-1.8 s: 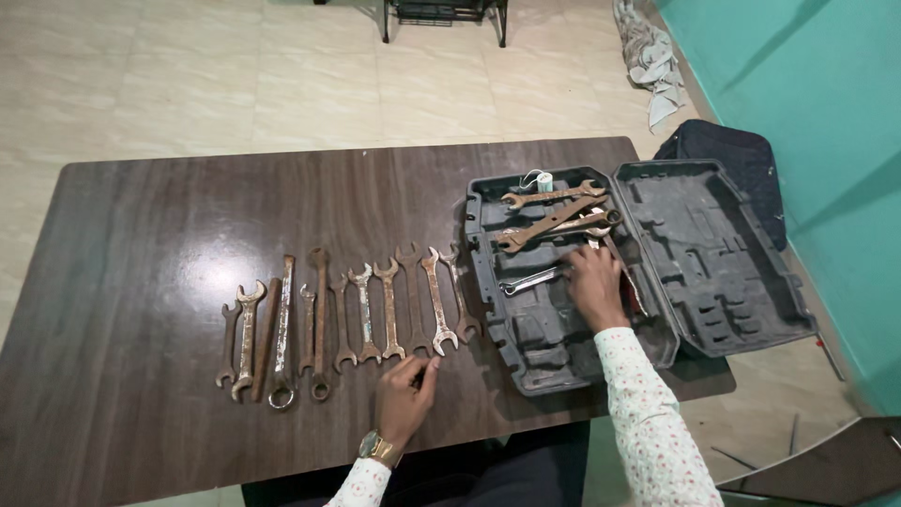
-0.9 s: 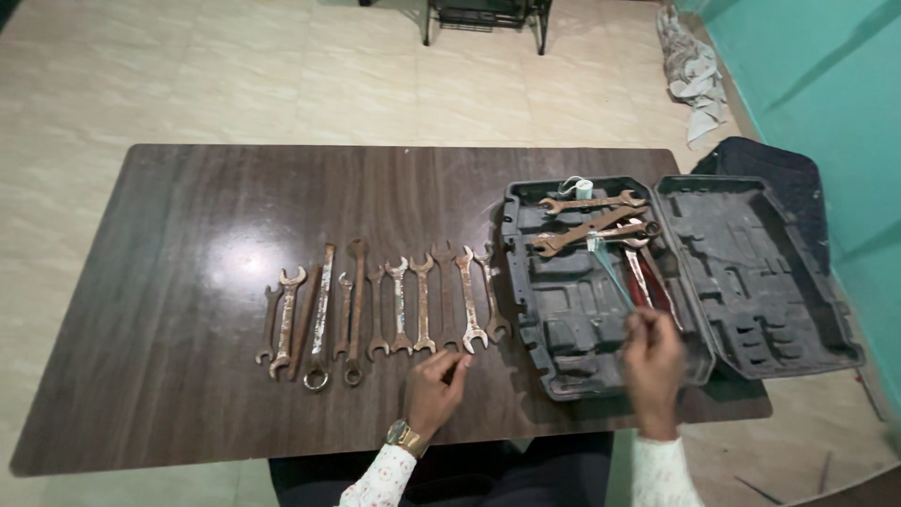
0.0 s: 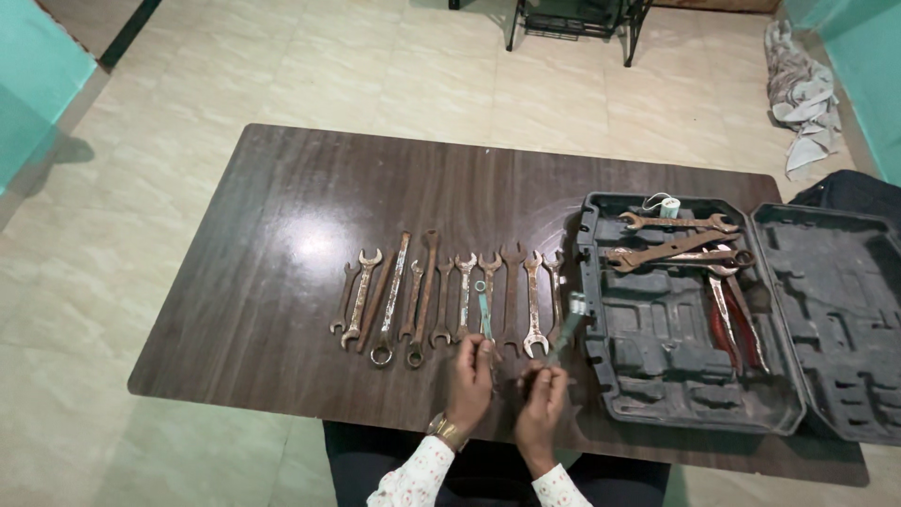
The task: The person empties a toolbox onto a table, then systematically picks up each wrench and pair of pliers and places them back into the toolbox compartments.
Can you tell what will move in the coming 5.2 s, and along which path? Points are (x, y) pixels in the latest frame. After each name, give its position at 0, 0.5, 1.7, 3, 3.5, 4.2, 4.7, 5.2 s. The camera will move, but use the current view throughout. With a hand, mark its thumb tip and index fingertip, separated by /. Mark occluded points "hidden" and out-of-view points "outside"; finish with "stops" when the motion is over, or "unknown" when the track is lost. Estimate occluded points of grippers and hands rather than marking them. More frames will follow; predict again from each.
small chrome ring spanner: (486, 323) (330, 271) (326, 284) stops
small chrome ring spanner: (562, 342) (539, 343) (476, 349) (316, 273) (327, 275) (320, 282) stops
left hand: (489, 343)/(492, 349) (324, 282)/(322, 285) (477, 355)/(476, 349) (310, 274)/(307, 273) (324, 276)/(323, 276) (517, 359)/(507, 370) (521, 359)/(507, 371) (526, 361)/(510, 372)
right hand: (542, 373)/(531, 374) (521, 367)/(514, 368) (481, 383)/(481, 373) (500, 372)/(492, 365) (500, 371)/(491, 364) (574, 388)/(569, 385) (681, 267)/(687, 245) (675, 261)/(657, 246)

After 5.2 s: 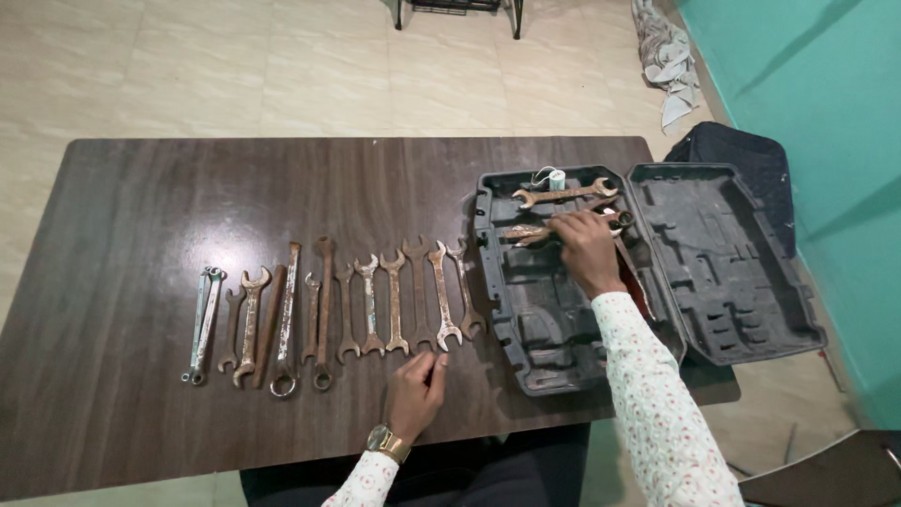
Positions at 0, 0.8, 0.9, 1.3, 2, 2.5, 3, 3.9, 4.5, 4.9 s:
flat wide rusty wrench: (560, 228) (456, 352) (448, 359) (436, 351) (178, 308) (192, 318) (176, 328) stops
long rusty ring spanner: (560, 228) (560, 228) (560, 228) (560, 228) (560, 228) (560, 228) (560, 228) (558, 226) (590, 219) (460, 326)
left hand: (444, 358)/(430, 372) (437, 361)/(441, 364) (435, 358)/(438, 363) (429, 351)/(433, 355) (167, 320)/(168, 321) (185, 320)/(183, 326) (308, 335)/(305, 343) (447, 361)/(432, 377) (448, 358)/(440, 370) (438, 360)/(444, 360)
right hand: (569, 232)/(551, 220) (465, 329)/(470, 310) (456, 331)/(458, 314) (456, 334)/(451, 323) (461, 340)/(454, 330) (461, 337)/(454, 328) (460, 340)/(451, 333) (594, 232)/(586, 210) (595, 259)/(607, 249) (455, 355)/(456, 351)

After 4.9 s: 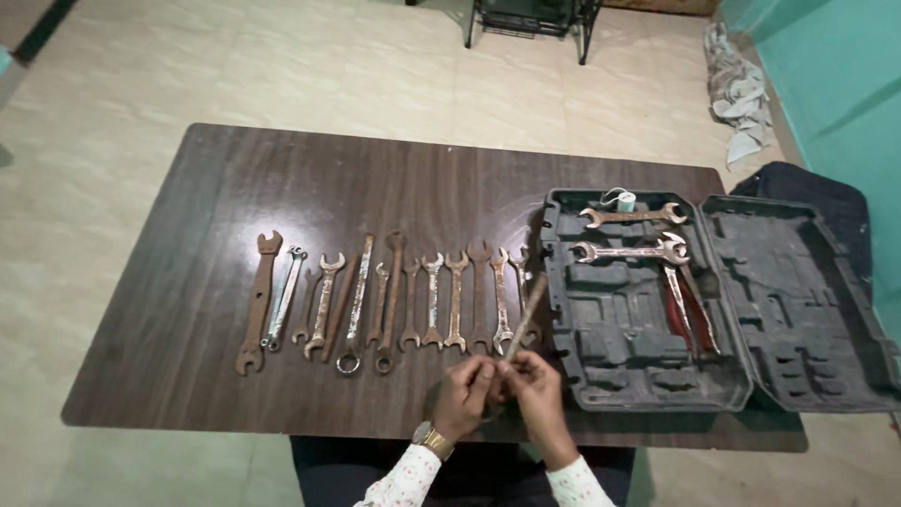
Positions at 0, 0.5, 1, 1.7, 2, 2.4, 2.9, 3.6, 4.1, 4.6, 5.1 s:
long rusty ring spanner: (518, 334) (505, 318) (342, 327) (240, 293) stops
large silvery open-end wrench: (626, 252) (626, 252) (626, 252) (626, 252) (626, 252) (626, 252) (626, 252) (626, 252) (619, 250) (495, 333) (458, 385)
left hand: (491, 364)/(495, 365) (493, 363)/(489, 344) (350, 347)/(348, 335) (235, 318)/(228, 311) (237, 315)/(231, 307) (259, 316)/(231, 302) (496, 375)/(484, 384) (492, 373)/(477, 384) (494, 373)/(480, 383) (455, 358)/(452, 333) (427, 383)/(424, 366)
right hand: (504, 362)/(505, 359) (509, 351)/(500, 348) (509, 351)/(495, 345) (510, 352)/(496, 348) (510, 351)/(496, 346) (511, 351)/(496, 347) (513, 358)/(502, 358) (644, 273)/(647, 247) (652, 262)/(642, 248) (495, 362)/(502, 342) (488, 391)/(487, 373)

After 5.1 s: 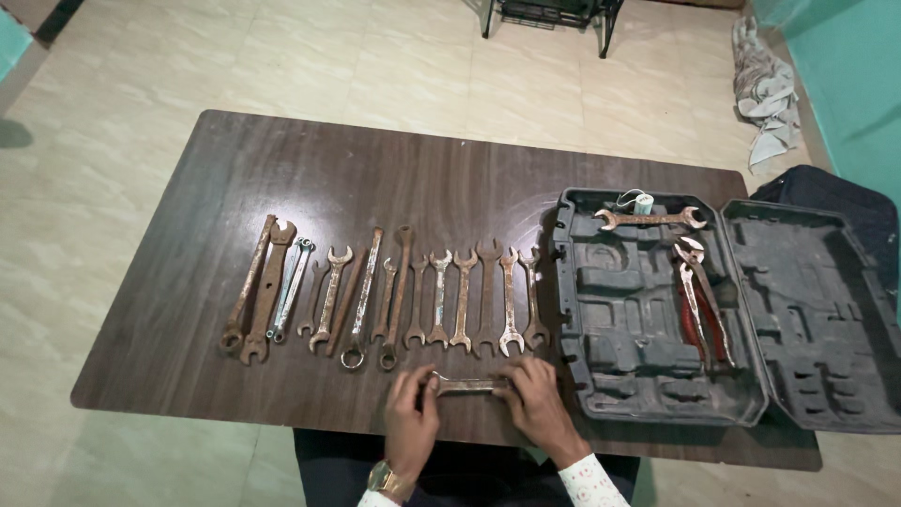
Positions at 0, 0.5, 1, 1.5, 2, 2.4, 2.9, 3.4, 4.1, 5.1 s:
metal groove-joint pliers: (700, 303) (700, 303) (700, 303) (700, 303) (688, 290) (686, 289) (695, 290) (498, 390) (421, 396) (422, 401)
red-handled pliers: (700, 314) (700, 314) (700, 314) (700, 314) (700, 314) (700, 314) (700, 314) (700, 314) (700, 314) (691, 295)
left hand: (436, 380)/(433, 363) (440, 392)/(437, 364) (489, 401)/(487, 369) (505, 406)/(498, 366) (506, 402)/(498, 374) (505, 401)/(498, 373) (513, 396)/(507, 369) (457, 399)/(449, 364) (380, 402)/(369, 374) (512, 429)/(511, 417)
right hand: (497, 391)/(497, 372) (496, 389)/(501, 378) (504, 389)/(504, 377) (520, 406)/(525, 385) (680, 303)/(710, 297) (680, 296)/(701, 303) (684, 312)/(707, 309) (518, 422)/(526, 389) (430, 417)/(431, 386) (675, 317)/(713, 304)

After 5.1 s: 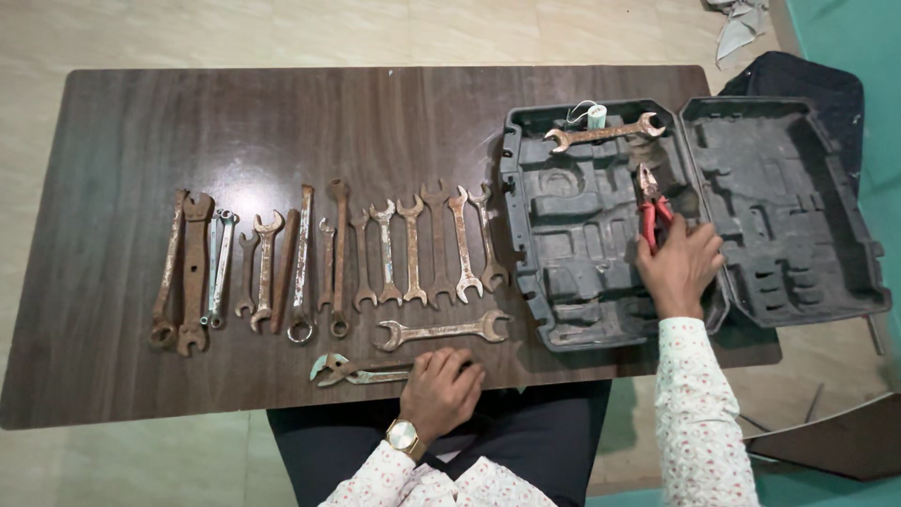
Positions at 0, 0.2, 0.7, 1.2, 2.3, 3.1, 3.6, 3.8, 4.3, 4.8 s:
red-handled pliers: (653, 214) (654, 213) (658, 207) (363, 370) (213, 351) (229, 360) stops
rusty double open-end wrench: (604, 132) (604, 132) (604, 132) (604, 132) (604, 132) (604, 132) (604, 132) (607, 133) (596, 157) (489, 306)
left hand: (480, 378)/(478, 366) (481, 379)/(479, 367) (488, 382)/(482, 368) (359, 365)/(364, 354) (224, 353)/(187, 360) (517, 387)/(509, 377) (525, 385)/(521, 374) (524, 388)/(521, 376) (523, 388)/(517, 380) (468, 344)/(461, 327)
right hand: (640, 239)/(677, 220) (640, 238)/(675, 224) (639, 237)/(668, 217) (384, 401)/(380, 350) (250, 386)/(236, 336) (622, 204)/(640, 175) (614, 167)/(617, 139) (608, 154)/(603, 129) (603, 162)/(598, 144) (484, 309)/(491, 300)

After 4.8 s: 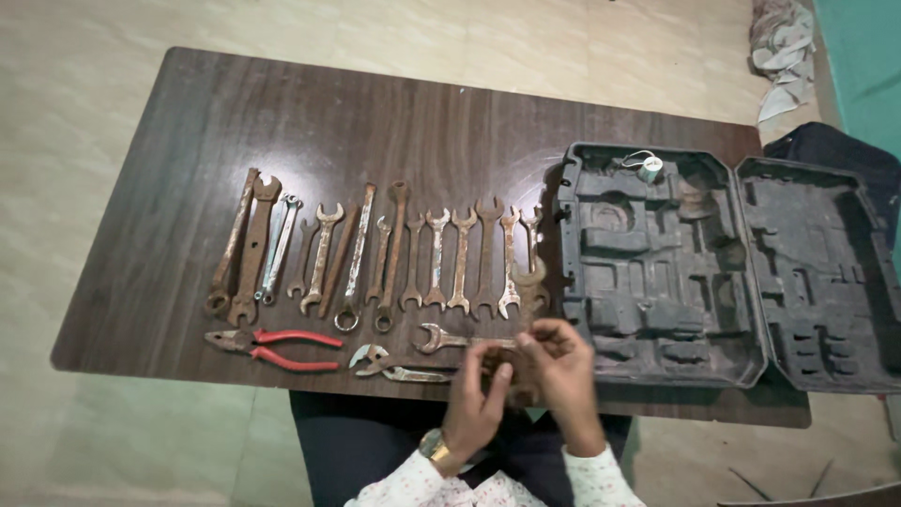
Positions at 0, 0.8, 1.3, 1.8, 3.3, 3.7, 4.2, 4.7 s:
rusty double open-end wrench: (528, 335) (291, 288) (317, 264) stops
small spool of white thread: (649, 169) (649, 169) (649, 169) (649, 169) (493, 180) (463, 188) stops
left hand: (504, 370)/(498, 351) (302, 317)/(285, 293) (325, 275)/(314, 262) (433, 333)/(426, 317) (512, 407)/(504, 404) (506, 411)/(509, 404) (512, 412)/(510, 404) (476, 394)/(468, 386)
right hand: (523, 338)/(530, 330) (512, 361)/(527, 342) (510, 361)/(526, 346) (509, 363)/(524, 347) (489, 181)/(502, 161) (455, 194)/(475, 165) (504, 336)/(513, 314) (513, 358)/(516, 348)

